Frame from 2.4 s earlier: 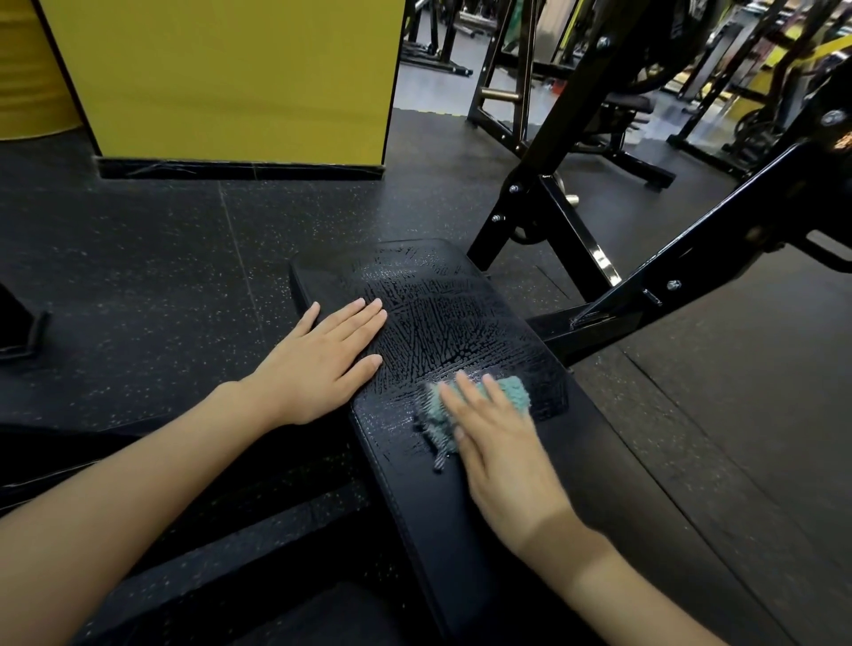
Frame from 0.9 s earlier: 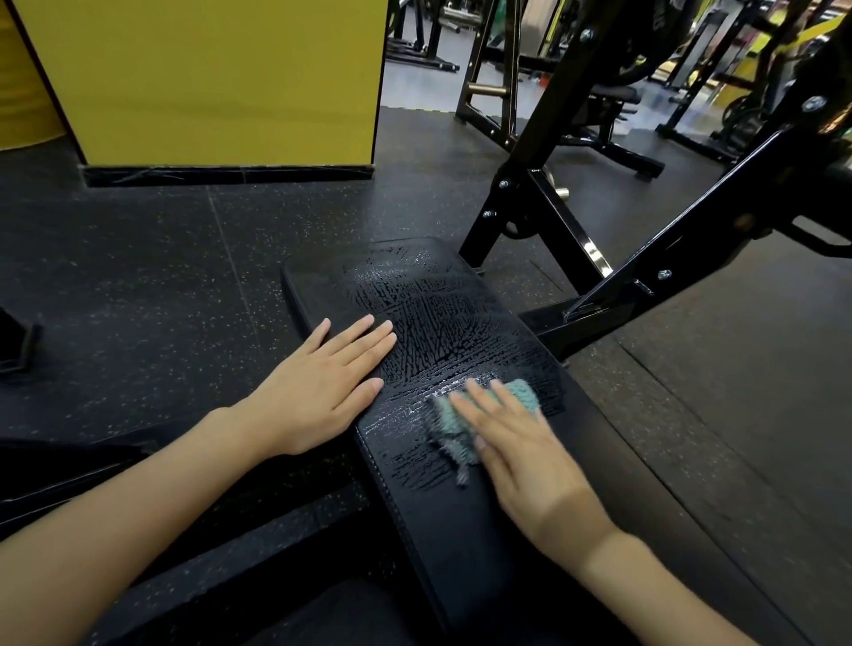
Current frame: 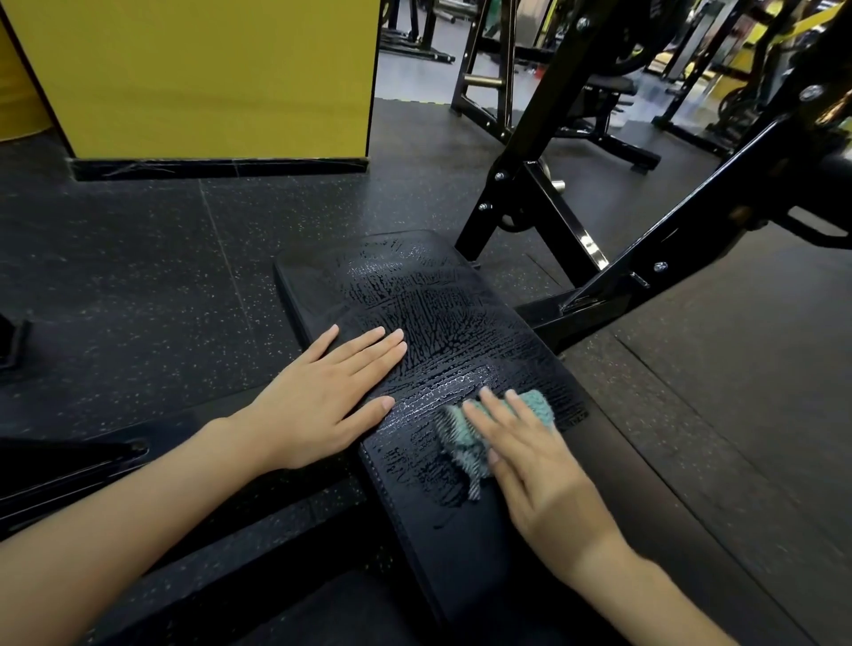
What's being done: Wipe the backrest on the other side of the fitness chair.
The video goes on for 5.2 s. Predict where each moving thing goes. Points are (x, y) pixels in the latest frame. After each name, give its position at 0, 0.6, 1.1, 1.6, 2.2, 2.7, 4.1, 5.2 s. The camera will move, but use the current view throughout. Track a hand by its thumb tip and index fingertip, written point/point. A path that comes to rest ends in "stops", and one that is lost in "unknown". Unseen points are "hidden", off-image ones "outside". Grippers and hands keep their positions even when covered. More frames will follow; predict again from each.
green cleaning cloth: (495, 428) (540, 375) (536, 389) (528, 417) (496, 433) (488, 528) (464, 404) (547, 407)
left hand: (390, 394)/(408, 332) (390, 395)/(408, 335) (390, 395)/(406, 335) (391, 397)/(406, 336) (390, 397)/(405, 335) (390, 397)/(403, 337) (388, 399)/(406, 337) (487, 448)/(491, 369)
right hand: (488, 447)/(461, 404) (535, 385)/(517, 349) (530, 396)/(507, 362) (519, 434)/(496, 391) (492, 448)/(463, 407) (482, 571)/(445, 508) (457, 415)/(430, 374) (543, 426)/(519, 383)

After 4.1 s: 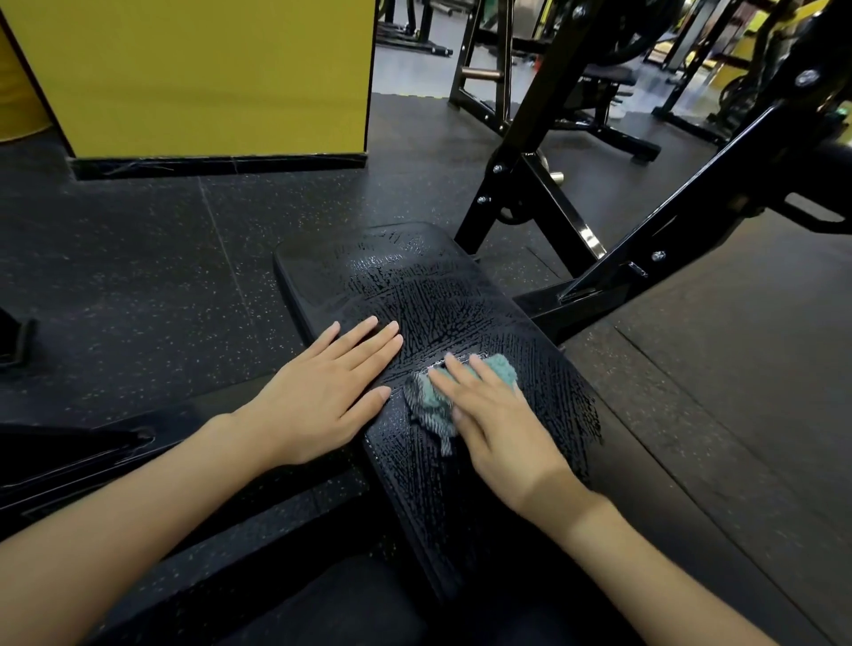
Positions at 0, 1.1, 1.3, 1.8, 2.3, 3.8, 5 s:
green cleaning cloth: (462, 390) (545, 393) (567, 438) (590, 443) (598, 446) (625, 454) (716, 542)
left hand: (387, 384)/(405, 325) (484, 431)/(488, 355) (491, 432)/(501, 361) (489, 434)/(502, 362) (490, 435)/(503, 363) (482, 441)/(494, 376) (484, 442)/(490, 382)
right hand: (456, 400)/(428, 362) (541, 411)/(516, 370) (561, 460)/(534, 411) (584, 461)/(559, 415) (592, 468)/(566, 419) (615, 456)/(599, 409) (706, 565)/(690, 491)

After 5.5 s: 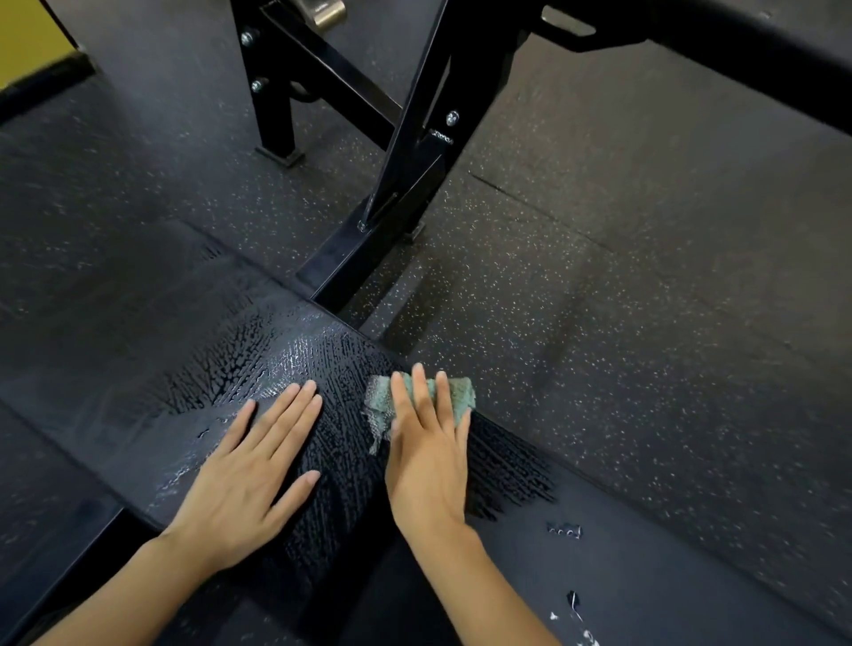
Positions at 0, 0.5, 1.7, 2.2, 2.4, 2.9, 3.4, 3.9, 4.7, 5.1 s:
green cleaning cloth: (419, 401) (539, 480) (521, 476) (469, 471) (537, 538) (451, 515) (519, 592) (392, 545) (349, 562) outside
left hand: (318, 466)/(316, 398) (353, 450)/(369, 385) (345, 453)/(373, 394) (344, 461)/(374, 402) stops
right hand: (402, 420)/(401, 366) (518, 497)/(529, 441) (486, 467)/(528, 439) (436, 481)/(463, 433) (505, 544)/(538, 495) (399, 519)/(440, 473) (478, 596)/(517, 551) (333, 561)/(381, 509) (278, 589)/(336, 527) outside/(413, 601)

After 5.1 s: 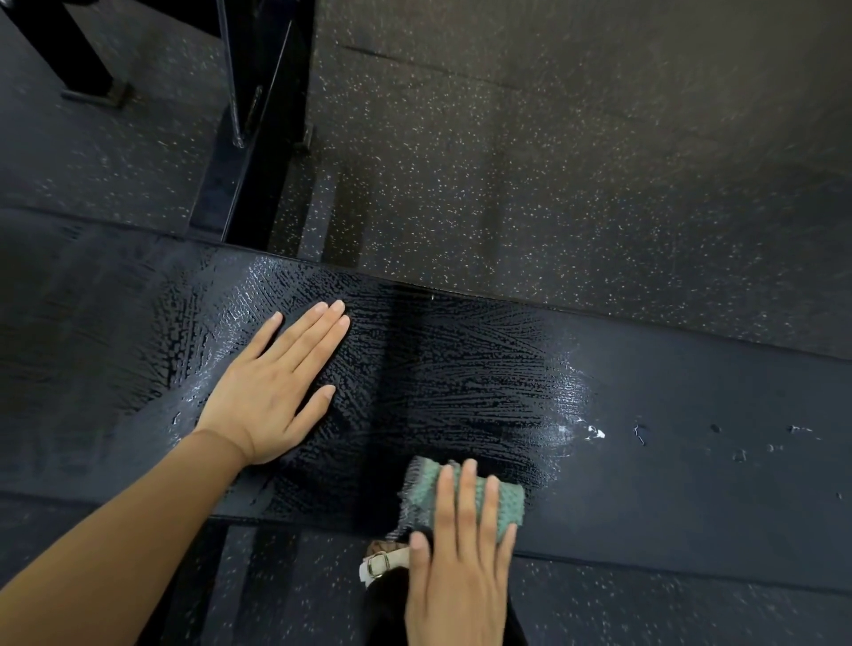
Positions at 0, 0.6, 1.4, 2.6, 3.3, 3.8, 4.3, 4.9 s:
green cleaning cloth: (463, 499) (383, 514) (464, 338) (449, 323) (497, 364) (528, 398) (550, 410) (575, 405)
left hand: (330, 382)/(339, 318) (331, 383)/(339, 318) (328, 382)/(337, 317) (329, 381)/(337, 315) (329, 380)/(335, 315) (362, 381)/(352, 317) (474, 396)/(470, 334) (473, 396)/(471, 334)
right hand: (422, 515)/(445, 468) (332, 570)/(367, 477) (424, 355)/(451, 305) (413, 350)/(426, 299) (460, 386)/(477, 336) (494, 425)/(512, 371) (523, 434)/(533, 380) (546, 430)/(563, 378)

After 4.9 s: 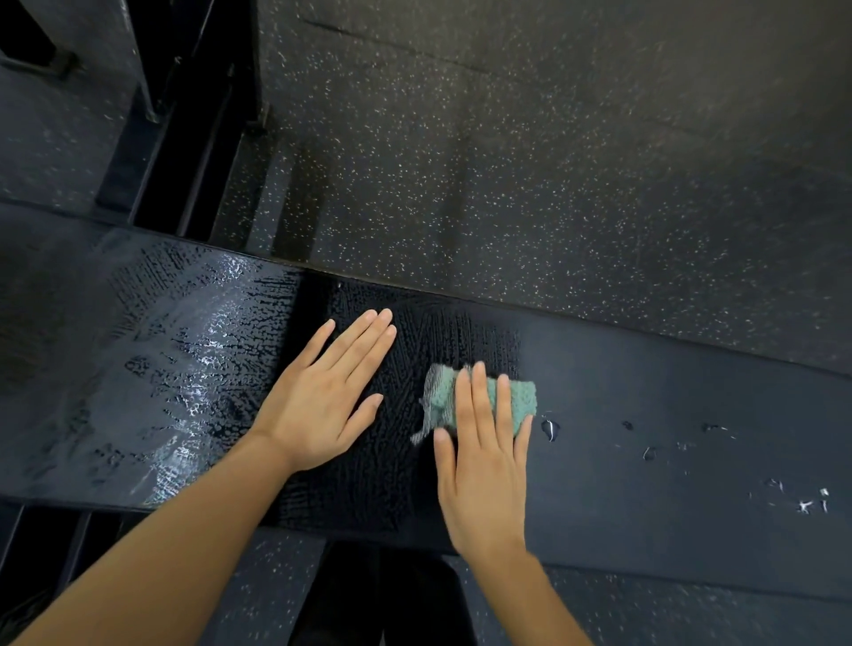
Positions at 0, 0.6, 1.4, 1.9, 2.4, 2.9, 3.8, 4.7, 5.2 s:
green cleaning cloth: (479, 400) (476, 318) (526, 319) (544, 339) (516, 362) (588, 405) (564, 430) (566, 482) (417, 490)
right hand: (447, 424)/(470, 371) (451, 327)/(463, 282) (496, 317)/(522, 281) (529, 357)/(534, 310) (485, 374)/(504, 330) (564, 418)/(587, 376) (533, 445)/(561, 403) (532, 497)/(565, 456) (378, 519)/(401, 462)

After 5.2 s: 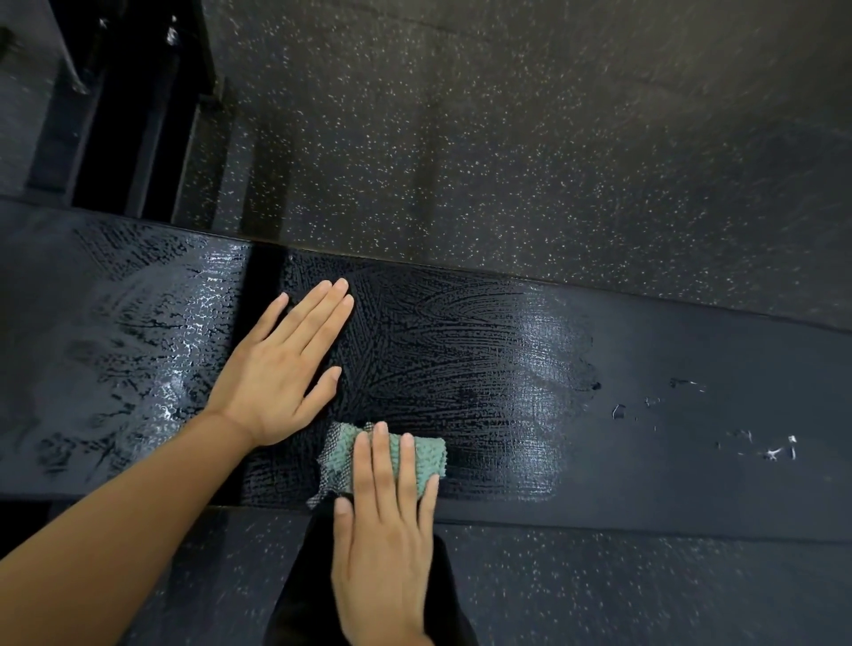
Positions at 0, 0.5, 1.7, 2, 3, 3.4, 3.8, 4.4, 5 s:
green cleaning cloth: (383, 461) (484, 482) (496, 378) (504, 397) (563, 378) (543, 399) (575, 323) (571, 401) (597, 370)
left hand: (336, 361)/(339, 295) (335, 361)/(339, 294) (335, 361)/(339, 293) (337, 361)/(339, 294) (381, 357)/(366, 291) (418, 355)/(404, 290) (439, 358)/(424, 293) (468, 359)/(458, 293) (490, 360)/(496, 300)
right hand: (344, 492)/(367, 434) (443, 497)/(471, 452) (460, 388)/(489, 340) (472, 421)/(499, 369) (529, 404)/(547, 355) (527, 436)/(526, 383) (560, 351)/(560, 301) (553, 431)/(557, 378) (577, 397)/(582, 348)

